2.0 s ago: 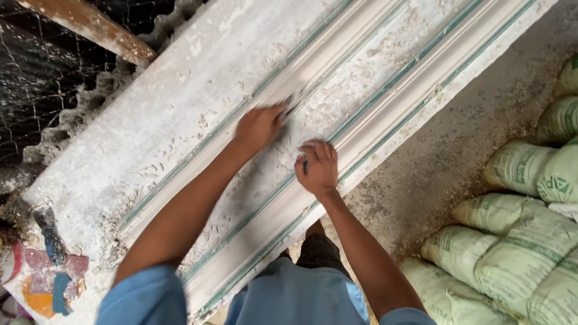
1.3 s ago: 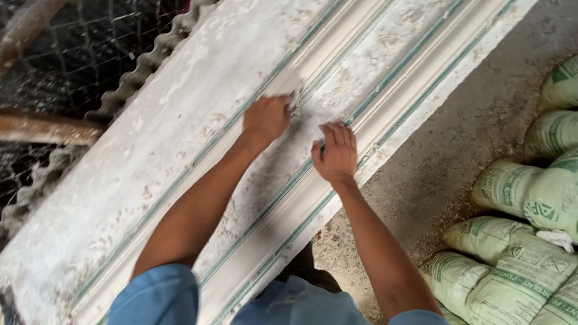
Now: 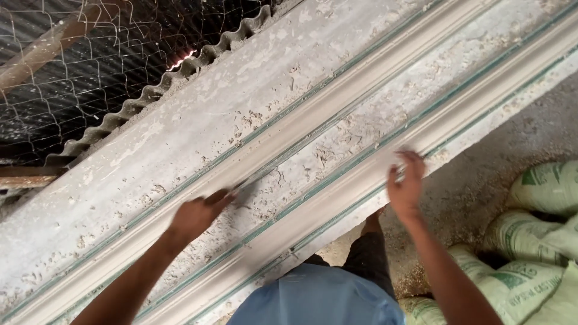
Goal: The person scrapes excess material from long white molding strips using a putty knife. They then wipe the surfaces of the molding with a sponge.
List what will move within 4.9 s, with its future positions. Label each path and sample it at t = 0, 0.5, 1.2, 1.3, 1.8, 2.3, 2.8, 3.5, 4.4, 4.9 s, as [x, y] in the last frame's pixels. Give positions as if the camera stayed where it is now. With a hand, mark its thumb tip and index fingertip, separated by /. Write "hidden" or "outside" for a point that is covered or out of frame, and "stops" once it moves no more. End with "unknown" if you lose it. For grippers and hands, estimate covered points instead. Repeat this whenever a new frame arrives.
putty knife with purple and yellow handle: [235, 190] [387, 89] [418, 54] [434, 45] [372, 100] [452, 35] outside outside [502, 6] [500, 1]
left hand: [216, 208]/[233, 195] [375, 100]/[392, 91] [412, 71]/[417, 62] [428, 59]/[431, 52] [356, 118]/[369, 108] [445, 49]/[449, 44] [495, 7]/[491, 7] outside [485, 23]/[496, 20] [496, 17]/[498, 7]
right hand: [393, 164]/[393, 151] [475, 83]/[475, 72] [474, 75]/[478, 60] [475, 75]/[480, 61] [478, 71]/[479, 62] [549, 34]/[549, 14] outside outside outside outside

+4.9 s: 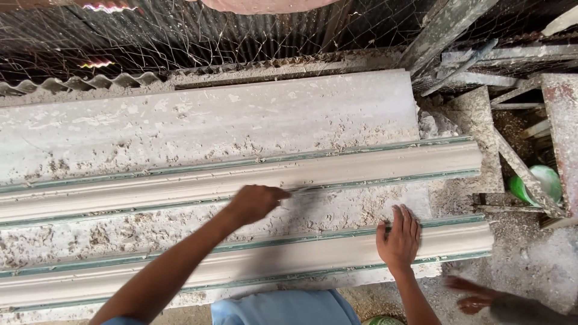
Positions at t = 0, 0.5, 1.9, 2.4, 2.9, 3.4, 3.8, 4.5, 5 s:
putty knife with purple and yellow handle: [294, 191] [292, 159] [408, 198] [415, 225] [436, 215] [428, 214] [189, 267] outside outside
left hand: [281, 204]/[291, 195] [277, 178]/[283, 164] [372, 204]/[384, 192] [367, 223]/[383, 216] [382, 213]/[386, 214] [401, 208]/[405, 210] [226, 259]/[222, 227] outside outside
right hand: [383, 223]/[394, 207] [387, 221]/[394, 207] [391, 223]/[397, 210] [395, 230]/[397, 227] [398, 230]/[393, 229] [393, 230]/[391, 228] [397, 216]/[397, 207] [30, 300]/[30, 295] outside

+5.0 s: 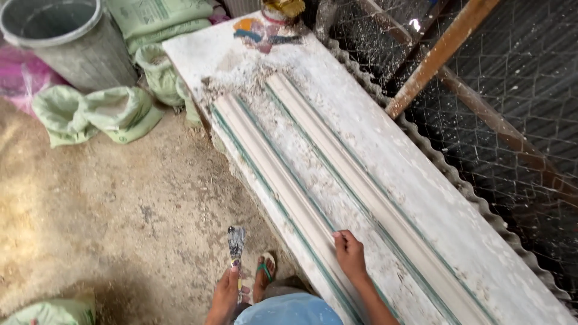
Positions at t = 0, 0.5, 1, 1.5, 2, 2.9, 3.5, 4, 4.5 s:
putty knife with purple and yellow handle: [236, 253] [235, 104] [260, 48] [254, 46] stops
green hand brush: hidden outside outside [373, 36] [246, 46] [286, 53] [304, 35] [322, 51] [311, 42]
left hand: [234, 265]/[243, 279] [231, 115]/[232, 110] [245, 58]/[245, 52] [282, 79]/[289, 73] [246, 39]/[250, 39] [289, 50]/[287, 58] [306, 25]/[295, 47] [323, 56]/[323, 58] [315, 36]/[317, 33]
right hand: [337, 236]/[333, 238] [409, 87]/[411, 81] outside [406, 46]/[403, 43] [286, 112]/[296, 113] [304, 144]/[310, 148] [341, 182]/[345, 184] [378, 165]/[387, 168] [378, 165]/[388, 169]

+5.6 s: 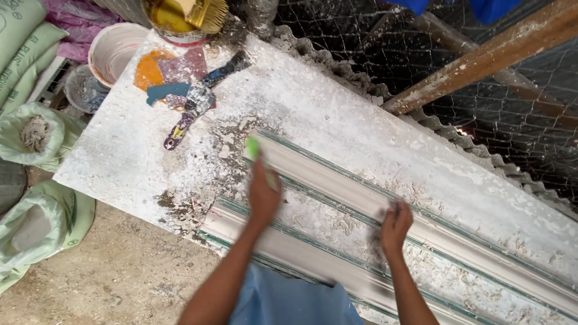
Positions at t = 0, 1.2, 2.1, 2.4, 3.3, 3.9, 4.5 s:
green hand brush: [258, 158] [210, 181] [297, 198] [218, 173] [357, 307] outside [411, 299]
left hand: [276, 172]/[264, 147] [201, 179]/[189, 163] [306, 225]/[305, 184] [220, 180]/[210, 162] [354, 321]/[354, 311] outside/[400, 314] [405, 285]/[391, 266]
right hand: [387, 208]/[393, 200] [262, 140]/[262, 129] [355, 206]/[355, 210] [365, 238]/[362, 238] [424, 324]/[425, 305] outside/[439, 308] [440, 287]/[441, 272]

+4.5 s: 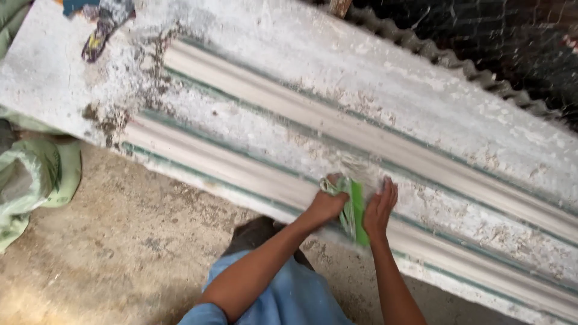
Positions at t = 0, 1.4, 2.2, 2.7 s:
green hand brush: [349, 208] [222, 58] [315, 51] [391, 79]
left hand: [341, 192]/[331, 178] [231, 65]/[229, 63] [330, 64]/[322, 54] [390, 84]/[382, 76]
right hand: [381, 194]/[387, 181] [398, 182]/[409, 173] [466, 163]/[477, 152] [468, 167]/[480, 155]

